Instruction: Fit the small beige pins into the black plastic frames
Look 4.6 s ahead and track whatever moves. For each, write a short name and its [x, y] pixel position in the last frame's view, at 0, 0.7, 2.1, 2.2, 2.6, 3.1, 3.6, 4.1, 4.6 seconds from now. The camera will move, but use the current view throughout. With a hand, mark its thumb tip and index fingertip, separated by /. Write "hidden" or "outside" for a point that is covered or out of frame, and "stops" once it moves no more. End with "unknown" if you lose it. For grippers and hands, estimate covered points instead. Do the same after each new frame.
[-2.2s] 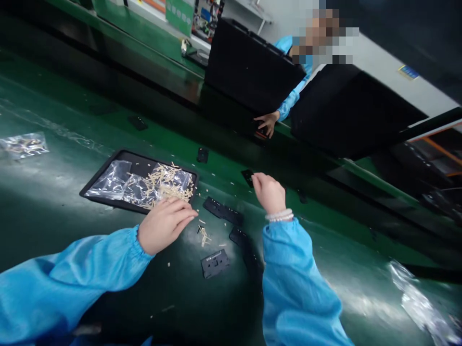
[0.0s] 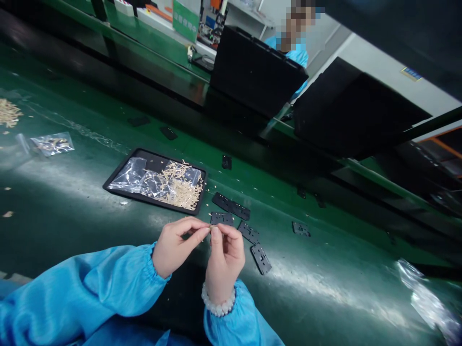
black plastic frame: hidden hidden hidden hidden hidden hidden [224, 254] [221, 263] [210, 235]
small beige pin: [212, 226] [195, 215] [179, 202] [178, 201] [180, 203] [193, 204] [261, 241] [249, 265] [226, 268]
left hand: [207, 230]/[209, 232] [185, 219]/[196, 219] [174, 200]/[177, 205] [173, 199]/[177, 204] [172, 200]/[178, 205] [182, 204]/[185, 210] [228, 251]/[227, 237] [222, 272]/[236, 256] [212, 230]/[227, 227]
right hand: [217, 231]/[215, 230] [198, 222]/[191, 221] [186, 204]/[177, 207] [184, 205]/[176, 208] [187, 204]/[179, 209] [195, 204]/[190, 203] [263, 245]/[260, 249] [254, 271]/[252, 280] [230, 269]/[230, 285]

